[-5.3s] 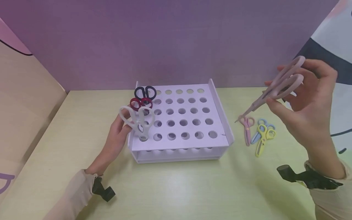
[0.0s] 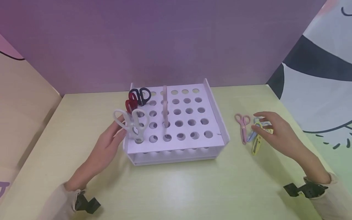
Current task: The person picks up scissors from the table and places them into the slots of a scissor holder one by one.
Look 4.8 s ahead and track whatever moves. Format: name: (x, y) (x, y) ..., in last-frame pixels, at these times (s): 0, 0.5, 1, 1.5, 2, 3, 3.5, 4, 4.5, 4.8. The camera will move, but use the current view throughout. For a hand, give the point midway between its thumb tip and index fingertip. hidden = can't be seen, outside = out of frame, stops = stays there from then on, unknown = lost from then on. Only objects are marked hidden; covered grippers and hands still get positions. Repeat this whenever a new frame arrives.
yellow scissors: (259, 137) (259, 136) (259, 141) (258, 150) (251, 153) (254, 133) (259, 121) (255, 106) (247, 101) (235, 96)
left hand: (135, 121) (138, 130) (139, 129) (137, 129) stops
right hand: (256, 122) (260, 135) (261, 137) (258, 141) (250, 144) (262, 122) (269, 113) (269, 99) (261, 92) (252, 87)

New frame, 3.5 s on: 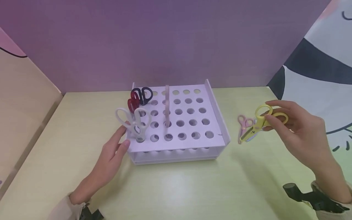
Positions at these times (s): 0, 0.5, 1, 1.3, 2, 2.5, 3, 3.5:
yellow scissors: (261, 122) (258, 108) (251, 102) (240, 97) (214, 92) (205, 91) (190, 89) (178, 82)
right hand: (270, 114) (270, 100) (263, 94) (253, 89) (227, 84) (213, 82) (197, 80) (185, 73)

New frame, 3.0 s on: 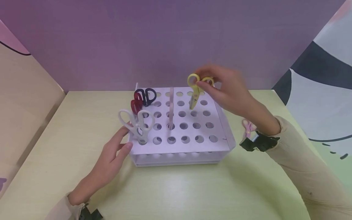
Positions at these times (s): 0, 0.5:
yellow scissors: (197, 90) (184, 83)
right hand: (202, 82) (190, 74)

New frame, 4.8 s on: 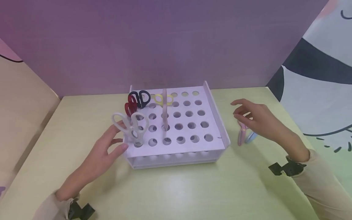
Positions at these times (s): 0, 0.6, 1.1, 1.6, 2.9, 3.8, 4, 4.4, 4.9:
small pink scissors: (243, 130) (243, 128) (244, 128) (243, 129) (239, 126) (242, 116) (242, 113) (244, 109) (250, 104)
right hand: (237, 112) (247, 119) (245, 121) (246, 122) (249, 126) (253, 113) (255, 110) (259, 106) (268, 104)

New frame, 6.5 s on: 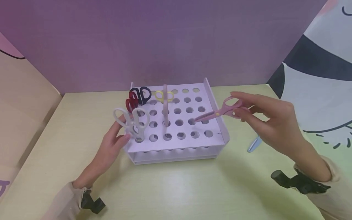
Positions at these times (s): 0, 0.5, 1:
small pink scissors: (222, 112) (211, 119) (201, 124)
right hand: (239, 106) (222, 111) (206, 119)

